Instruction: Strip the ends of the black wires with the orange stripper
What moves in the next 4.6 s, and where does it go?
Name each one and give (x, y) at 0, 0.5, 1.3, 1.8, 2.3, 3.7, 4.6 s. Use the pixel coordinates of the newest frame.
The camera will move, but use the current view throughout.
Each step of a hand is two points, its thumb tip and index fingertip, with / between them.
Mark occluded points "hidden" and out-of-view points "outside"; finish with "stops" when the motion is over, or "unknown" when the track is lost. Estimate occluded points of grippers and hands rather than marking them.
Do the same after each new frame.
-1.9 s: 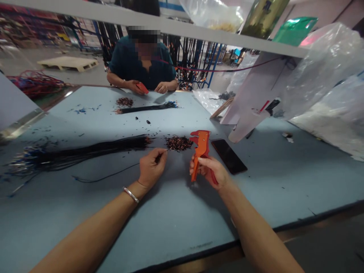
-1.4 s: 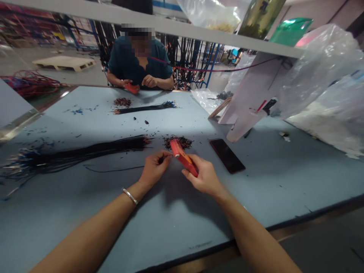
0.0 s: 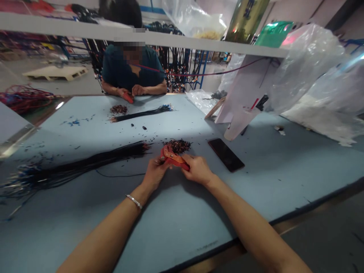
orange and red wire stripper: (176, 161) (176, 156) (208, 159) (207, 160) (207, 161) (209, 160) (210, 159)
single black wire: (130, 175) (118, 177) (123, 178) (126, 182) (128, 181) (124, 179) (123, 179)
left hand: (175, 160)/(170, 166) (162, 154)/(164, 155) (164, 164)/(168, 168) (166, 170)/(170, 171) stops
right hand: (182, 167)/(181, 163) (182, 163)/(180, 154) (194, 165)/(194, 160) unknown

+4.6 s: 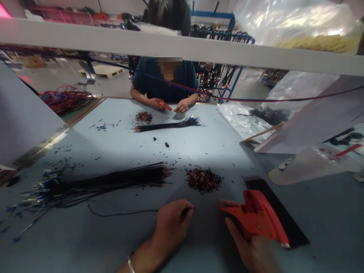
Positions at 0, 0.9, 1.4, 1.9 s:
orange and red wire stripper: (258, 223) (255, 243) (240, 250) (223, 257)
single black wire: (136, 212) (147, 212) (151, 210) (152, 210)
left hand: (188, 209)/(192, 214) (196, 222)/(201, 224) outside/(222, 239) (218, 267)/(211, 256)
right hand: (228, 216)/(226, 205) (225, 236)/(218, 221) unknown

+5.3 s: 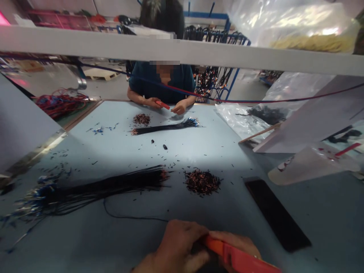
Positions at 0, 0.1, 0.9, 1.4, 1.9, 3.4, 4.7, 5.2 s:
orange and red wire stripper: (233, 256) (236, 250) (242, 229) (245, 217) (240, 216) (185, 197) (224, 192) (200, 212)
single black wire: (147, 218) (146, 219) (136, 224) (136, 220) (132, 223) (129, 219) (131, 220) (127, 225)
left hand: (213, 252)/(212, 242) (214, 250)/(210, 234) (187, 214)/(193, 209) (185, 210)/(191, 208) (177, 196)/(179, 197) (178, 199)/(178, 197) (178, 194)/(179, 199) (171, 191)/(174, 192)
right hand: (226, 263)/(213, 241) (219, 250)/(216, 235) unknown

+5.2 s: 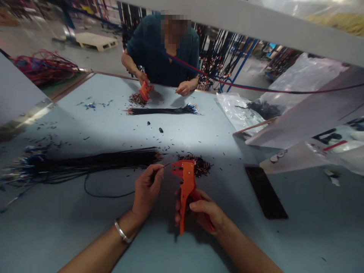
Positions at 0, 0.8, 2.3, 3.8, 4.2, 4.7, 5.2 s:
orange and red wire stripper: (188, 190) (190, 195) (191, 196) (192, 197) (192, 197) (196, 190) (195, 190)
left hand: (163, 171)/(165, 172) (168, 177)/(172, 177) (169, 178)/(172, 181) (169, 179)/(172, 180) (169, 179)/(172, 182) (167, 176)/(170, 178) (167, 174)/(169, 177)
right hand: (190, 207)/(178, 194) (191, 214)/(178, 203) (191, 207)/(182, 209) (190, 205)/(184, 210) (189, 206)/(186, 212) (197, 199)/(188, 197) (192, 208)/(183, 198)

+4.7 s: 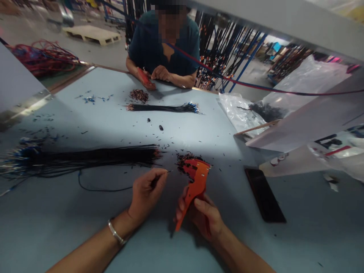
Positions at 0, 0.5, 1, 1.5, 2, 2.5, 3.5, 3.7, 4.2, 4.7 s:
orange and red wire stripper: (195, 190) (193, 190) (184, 180) (174, 184) (176, 182) (177, 183) (189, 180) (188, 184) (185, 188) (185, 188)
left hand: (166, 175)/(168, 177) (166, 173)/(167, 176) (167, 172)/(168, 175) (171, 182)/(171, 183) (176, 181)/(177, 181) (176, 183)/(178, 183) (167, 171)/(168, 175) (164, 171)/(167, 172) stops
right hand: (195, 199)/(186, 197) (190, 209)/(181, 197) (183, 194)/(182, 183) (183, 191)/(178, 174) (185, 187)/(182, 179) (186, 188)/(184, 183) (187, 196)/(179, 186) (186, 199)/(176, 191) (184, 206)/(174, 198) (184, 204)/(174, 199)

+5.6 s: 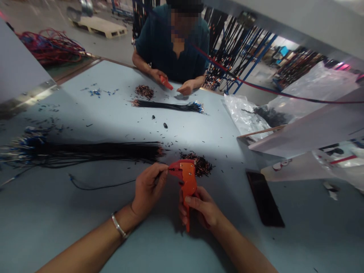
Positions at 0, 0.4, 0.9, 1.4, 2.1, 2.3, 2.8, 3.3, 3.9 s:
orange and red wire stripper: (189, 189) (190, 189) (191, 187) (195, 180) (180, 189) (179, 187) (179, 184) (181, 183) (198, 175)
single black wire: (119, 184) (119, 184) (120, 184) (120, 184) (129, 181) (129, 181) (131, 181) (131, 181) (122, 180)
left hand: (167, 171)/(170, 173) (167, 171)/(170, 174) (167, 171)/(171, 173) (166, 169)/(168, 171) (175, 178)/(174, 181) (177, 180)/(175, 180) (181, 182)/(181, 184) (181, 184)/(183, 183) (169, 166)/(171, 168)
right hand: (185, 198)/(182, 202) (185, 198)/(183, 203) (185, 199)/(185, 203) (191, 195)/(184, 189) (185, 198)/(182, 181) (186, 194)/(183, 178) (188, 192)/(184, 181) (190, 191)/(186, 188) (193, 192)/(187, 180)

